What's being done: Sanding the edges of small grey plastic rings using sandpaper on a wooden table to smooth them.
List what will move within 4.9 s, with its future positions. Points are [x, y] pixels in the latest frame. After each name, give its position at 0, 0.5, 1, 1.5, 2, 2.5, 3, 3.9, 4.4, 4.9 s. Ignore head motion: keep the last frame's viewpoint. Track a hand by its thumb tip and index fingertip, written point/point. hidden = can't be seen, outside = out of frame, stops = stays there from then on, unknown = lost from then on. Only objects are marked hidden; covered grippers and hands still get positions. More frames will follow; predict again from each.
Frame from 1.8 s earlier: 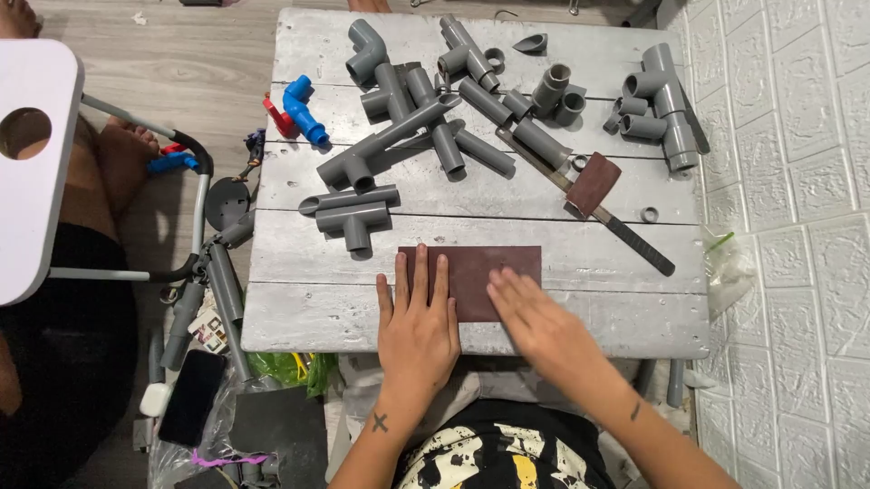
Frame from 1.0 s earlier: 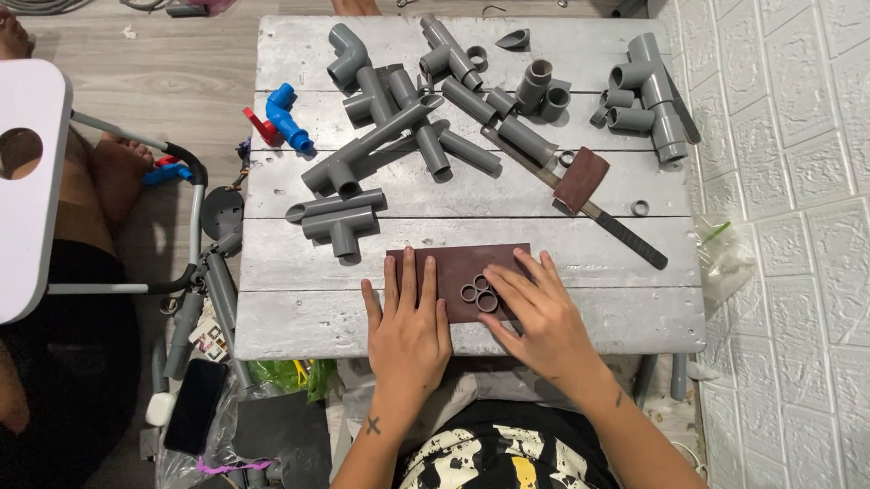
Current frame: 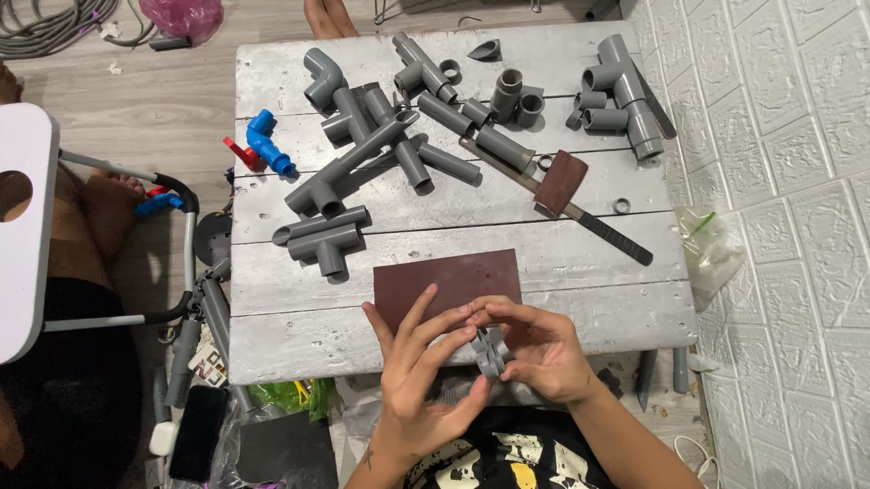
cluster of joined grey plastic rings: [489, 350] [477, 351] [486, 339] [498, 332] [495, 345] [493, 360] [496, 339] [478, 368] [475, 373] [446, 356]
left hand: [486, 376]/[478, 332] [475, 359]/[458, 342] [442, 355]/[444, 321] [443, 341]/[447, 325] [471, 353]/[467, 342] [466, 356]/[457, 365] [130, 422]/[124, 439] [470, 375]/[465, 380] [462, 388]/[426, 383] [453, 368]/[443, 354]
right hand: [500, 381]/[487, 313] [500, 357]/[478, 341] [515, 349]/[484, 327] [519, 352]/[493, 321] [505, 373]/[490, 338] [508, 393]/[498, 352] [516, 362]/[505, 324] [489, 397]/[488, 379] [485, 400]/[485, 386] [475, 315]/[470, 268]

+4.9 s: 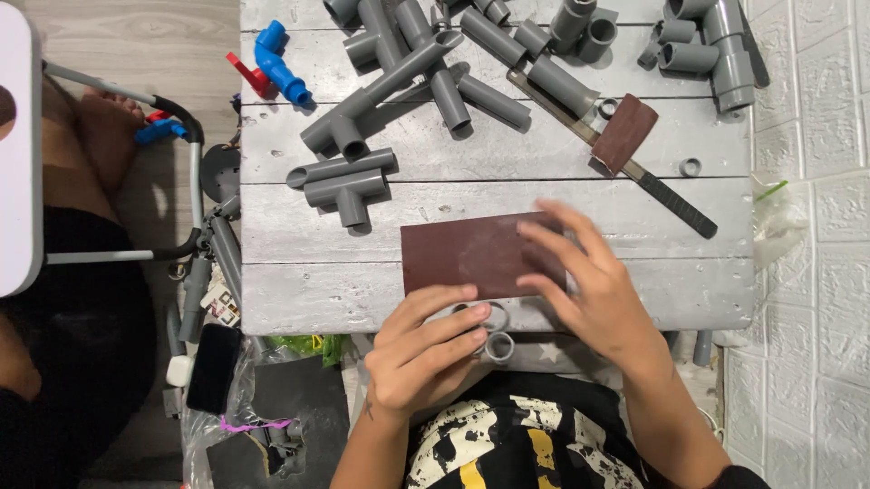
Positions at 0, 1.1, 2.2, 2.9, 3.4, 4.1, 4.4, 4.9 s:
cluster of joined grey plastic rings: [489, 333] [481, 319] [472, 319] [476, 316] [480, 321] [448, 298] [459, 316] [471, 340]
small folded piece of brown sandpaper: [624, 133] [618, 151] [601, 197] [521, 269] [500, 277] [496, 284] [561, 269] [500, 296]
left hand: [497, 346]/[488, 331] [495, 324]/[490, 319] [490, 311]/[477, 297] [495, 317]/[480, 294] [491, 319]/[485, 301] [452, 285]/[450, 291] [480, 312]/[469, 307] [477, 343]/[480, 320]
right hand: [518, 283]/[519, 229] [607, 162]/[623, 109] [619, 208]/[625, 195] [536, 310]/[540, 250] [515, 317]/[512, 264] [515, 322]/[504, 282] [559, 316]/[578, 267] [505, 332]/[500, 294]

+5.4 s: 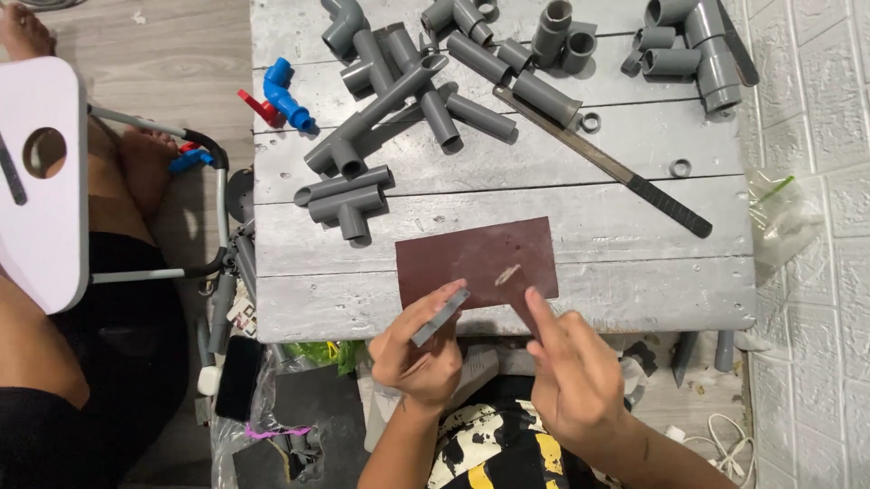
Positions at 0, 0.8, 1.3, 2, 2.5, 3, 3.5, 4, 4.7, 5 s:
cluster of joined grey plastic rings: [440, 316] [439, 315] [435, 313] [437, 317] [432, 324] [424, 328] [429, 326] [411, 310] [412, 301] [416, 280]
small folded piece of brown sandpaper: [519, 295] [512, 284] [473, 306] [476, 274] [468, 308] [462, 320] [471, 288] [486, 283] [436, 269] [466, 263]
left hand: [458, 308]/[441, 302] [444, 303]/[437, 305] [446, 300]/[435, 296] [448, 309]/[437, 304] [450, 322]/[435, 311] [441, 320]/[426, 316] [443, 321]/[437, 312] [418, 318]/[421, 298] [424, 304]/[426, 299] [423, 288]/[428, 284]
right hand: [527, 338]/[532, 295] [522, 328]/[520, 280] [489, 351]/[480, 300] [493, 314]/[487, 262] [484, 353]/[482, 305] [484, 361]/[472, 311] [478, 328]/[478, 295] [510, 316]/[494, 280] [468, 312]/[451, 267] [487, 299]/[475, 258]

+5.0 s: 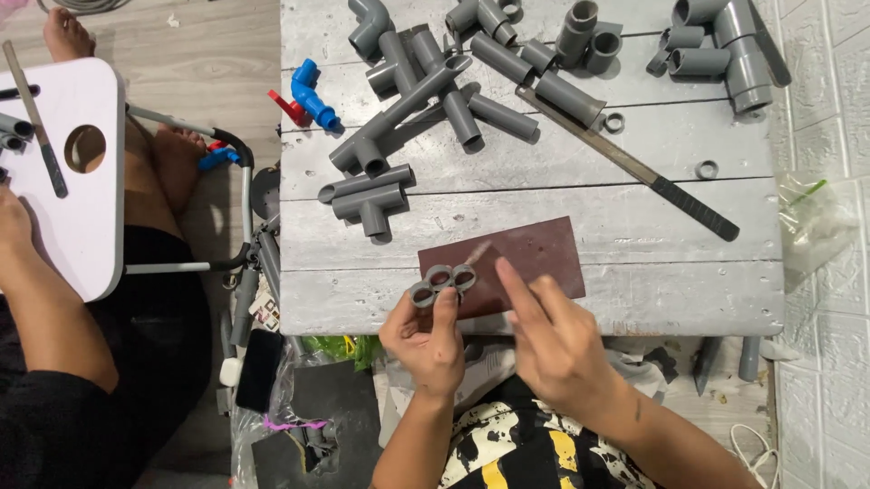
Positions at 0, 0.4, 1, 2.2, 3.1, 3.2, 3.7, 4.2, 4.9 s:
cluster of joined grey plastic rings: [442, 284] [445, 281] [426, 271] [451, 282] [458, 284] [463, 285] [471, 287] [467, 287] [479, 290]
small folded piece of brown sandpaper: [491, 269] [495, 266] [462, 277] [491, 257] [506, 296] [507, 297] [513, 295] [509, 293] [523, 310]
left hand: [448, 293]/[453, 288] [455, 288]/[457, 275] [438, 278]/[445, 268] [458, 291]/[462, 272] [472, 292]/[466, 266] [474, 295]/[473, 278] [482, 296]/[482, 287] [478, 295]/[479, 291] [488, 301]/[490, 305]
right hand: [510, 305]/[500, 264] [510, 308]/[502, 257] [486, 311]/[465, 261] [515, 286]/[498, 241] [529, 316]/[514, 291] [531, 316]/[513, 293] [541, 314]/[521, 297] [541, 312]/[516, 298] [540, 323]/[531, 308]

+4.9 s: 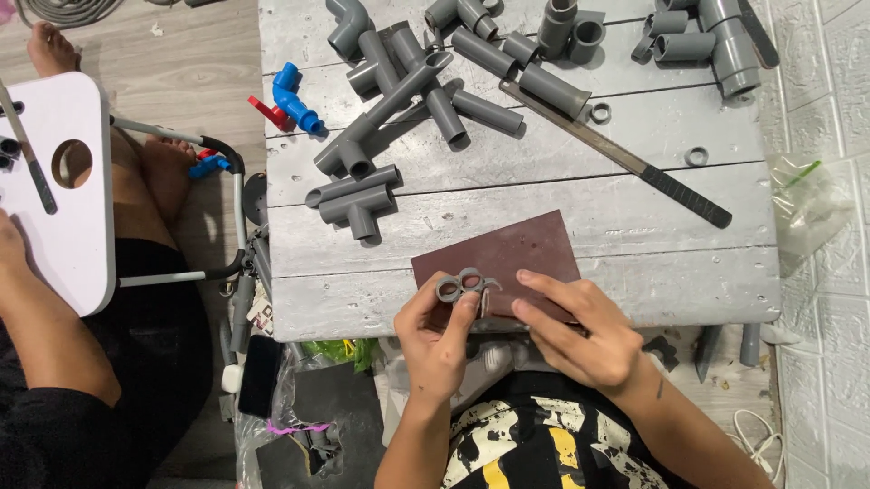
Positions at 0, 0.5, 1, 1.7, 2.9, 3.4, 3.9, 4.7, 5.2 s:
cluster of joined grey plastic rings: [465, 287] [466, 298] [479, 297] [474, 305] [477, 314] [488, 304] [457, 238] [445, 71] [448, 66]
small folded piece of brown sandpaper: [511, 306] [512, 308] [563, 294] [520, 317] [533, 298] [544, 277] [525, 211] [517, 53] [512, 51]
left hand: [474, 298]/[476, 302] [478, 312]/[482, 309] [491, 320]/[477, 271] [509, 332]/[456, 294] [511, 349]/[470, 281] [505, 339]/[484, 269] [489, 265]/[447, 190] [420, 65]/[444, 21] [419, 66]/[451, 50]
right hand: [529, 319]/[518, 304] [520, 323]/[505, 317] [561, 307]/[564, 278] [521, 328]/[520, 311] [549, 321]/[535, 291] [550, 308]/[520, 281] [544, 220]/[519, 188] [527, 63]/[497, 6] [472, 124]/[444, 47]

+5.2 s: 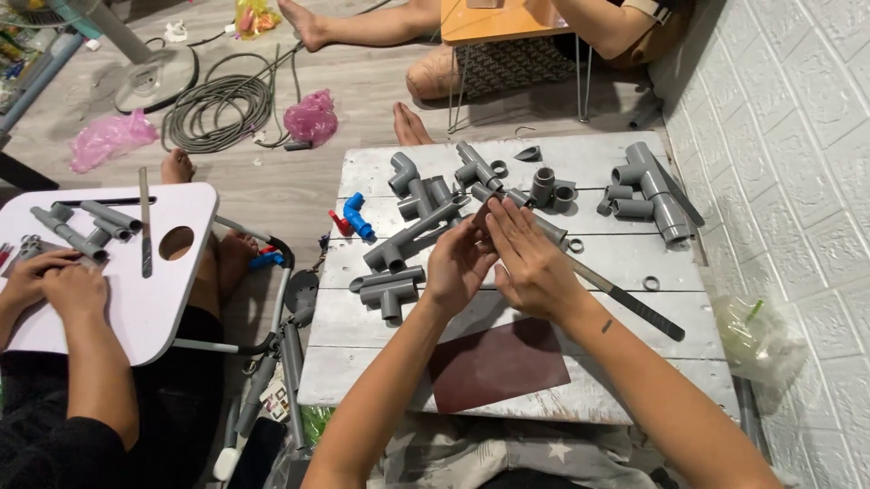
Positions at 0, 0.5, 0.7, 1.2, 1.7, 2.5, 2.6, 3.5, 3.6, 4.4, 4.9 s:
cluster of joined grey plastic rings: [481, 225] [482, 213] [481, 236] [515, 234] [511, 349] [510, 349] [513, 348] [514, 349] [514, 349] [513, 352] [502, 344]
small folded piece of brown sandpaper: [523, 222] [520, 222] [518, 239] [525, 254] stops
large rectangular sheet of brown sandpaper: [499, 364] [499, 364] [499, 364] [499, 364] [499, 364] [485, 361] [486, 363] [487, 353] stops
left hand: [463, 223]/[485, 217] [480, 224]/[477, 197] [502, 238]/[492, 207] [483, 233]/[488, 225] [467, 328]/[479, 309] [500, 394]/[472, 350] [492, 392]/[466, 351] [484, 377]/[465, 329] stops
right hand: [497, 259]/[485, 213] [533, 235]/[513, 207] [532, 233]/[520, 196] [541, 246]/[527, 234] [522, 373]/[522, 346] [514, 376]/[499, 349] [525, 381]/[503, 354] [526, 386]/[503, 361] [530, 387]/[504, 360] [534, 382]/[506, 353] [523, 374]/[499, 347]

